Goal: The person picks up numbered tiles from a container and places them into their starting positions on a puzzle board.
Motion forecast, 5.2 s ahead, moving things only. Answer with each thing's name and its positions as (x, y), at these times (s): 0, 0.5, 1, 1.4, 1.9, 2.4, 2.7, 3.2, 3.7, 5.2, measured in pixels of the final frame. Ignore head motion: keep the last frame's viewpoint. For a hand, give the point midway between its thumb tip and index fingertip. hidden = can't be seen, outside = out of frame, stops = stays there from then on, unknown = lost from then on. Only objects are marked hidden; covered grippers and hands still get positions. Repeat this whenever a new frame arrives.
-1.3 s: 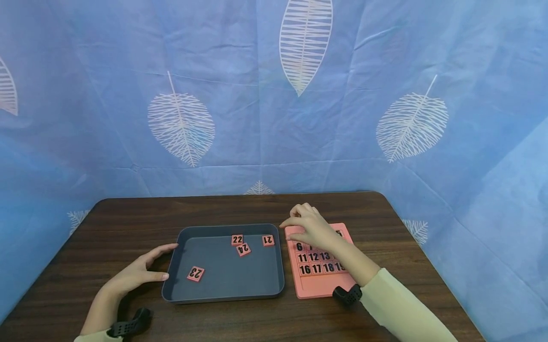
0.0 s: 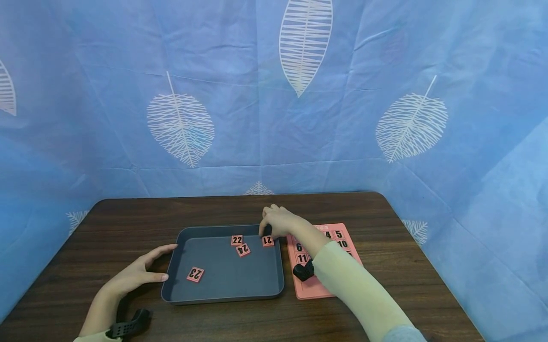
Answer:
pink number 21 tile: (268, 241) (266, 240) (266, 244) (266, 245) (265, 244) (265, 237) (269, 237) (283, 242) (298, 259) (307, 282)
right hand: (271, 238) (271, 239) (269, 244) (272, 244) (271, 245) (273, 240) (277, 241) (291, 247) (306, 265) (316, 289)

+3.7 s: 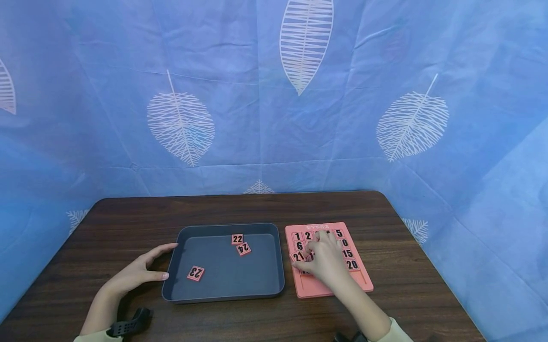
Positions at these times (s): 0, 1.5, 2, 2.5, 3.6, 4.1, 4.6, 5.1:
pink number 21 tile: (299, 257) (308, 281) stops
right hand: (306, 264) (317, 287) (311, 272) (270, 257) (243, 245) stops

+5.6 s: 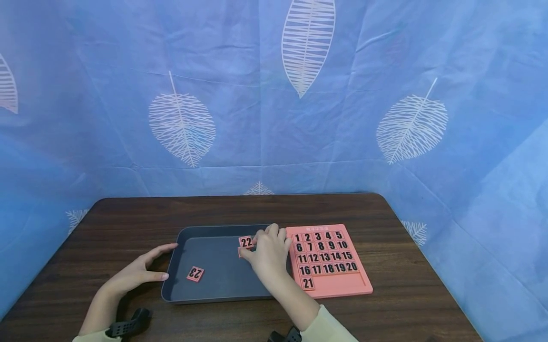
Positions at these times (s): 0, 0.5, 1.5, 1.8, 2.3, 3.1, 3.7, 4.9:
pink number 22 tile: (246, 242) (269, 250) (316, 271) (322, 276) (323, 282) (321, 283) hidden (321, 282)
right hand: (252, 250) (274, 257) (321, 279) (328, 285) (331, 290) (324, 280) (282, 272) (218, 272)

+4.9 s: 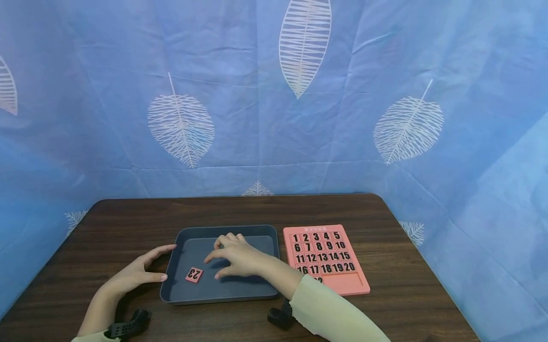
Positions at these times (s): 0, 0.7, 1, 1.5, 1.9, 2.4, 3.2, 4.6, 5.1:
pink number 23 tile: (194, 275) (194, 275) (193, 277) (198, 273) (207, 260) (233, 255) (279, 263) (333, 280) (330, 282)
right hand: (216, 271) (202, 273) (202, 275) (207, 272) (217, 263) (243, 259) (288, 269) (340, 287) (340, 288)

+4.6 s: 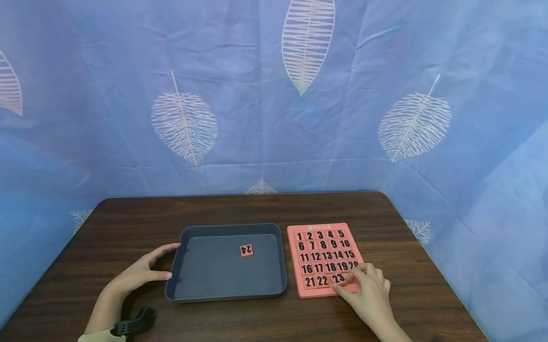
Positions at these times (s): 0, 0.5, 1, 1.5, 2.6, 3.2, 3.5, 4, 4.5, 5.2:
pink number 24 tile: (247, 251) (247, 251) (247, 251) (247, 251) (247, 251) (245, 250) (246, 251) (245, 253) (248, 251) (267, 249)
right hand: (345, 286) (344, 287) (339, 278) (304, 257) (258, 244) (250, 248) (250, 249) (252, 251) (257, 251) (277, 252)

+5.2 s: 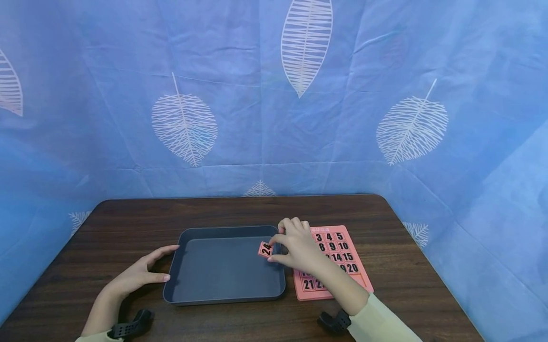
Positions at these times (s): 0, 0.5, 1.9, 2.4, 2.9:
pink number 24 tile: (265, 250) (289, 254) (348, 279) stops
right hand: (275, 253) (297, 260) (354, 286) stops

